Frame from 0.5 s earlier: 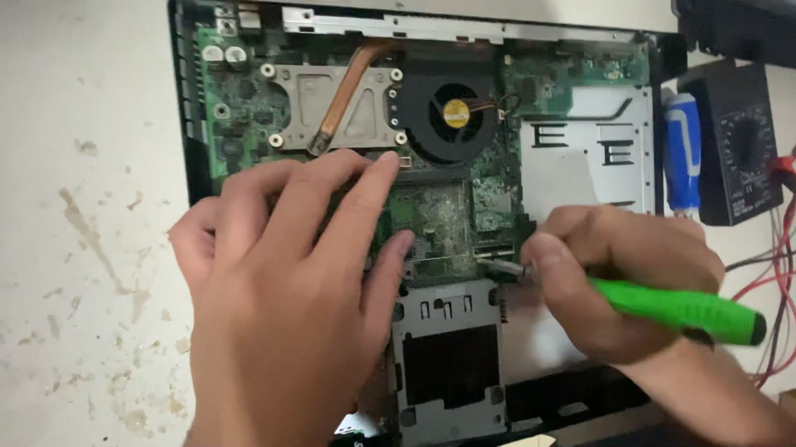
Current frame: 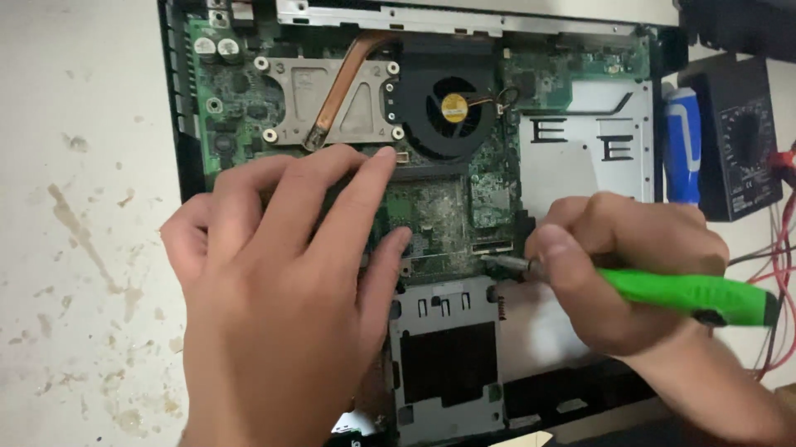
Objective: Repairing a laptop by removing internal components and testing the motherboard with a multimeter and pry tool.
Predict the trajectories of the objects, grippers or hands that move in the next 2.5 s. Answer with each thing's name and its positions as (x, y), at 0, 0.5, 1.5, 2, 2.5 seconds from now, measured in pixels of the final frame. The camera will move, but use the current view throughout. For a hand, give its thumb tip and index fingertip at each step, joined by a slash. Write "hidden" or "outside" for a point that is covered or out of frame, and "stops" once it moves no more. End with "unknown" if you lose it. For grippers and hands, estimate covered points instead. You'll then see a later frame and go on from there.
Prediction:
green-handled screwdriver: (634, 284) (629, 297) (643, 289) (658, 274) (707, 250)
right hand: (550, 222)/(591, 283) (537, 243)/(578, 295) (560, 230)/(605, 291) (558, 228)/(626, 276) (683, 197)/(636, 231)

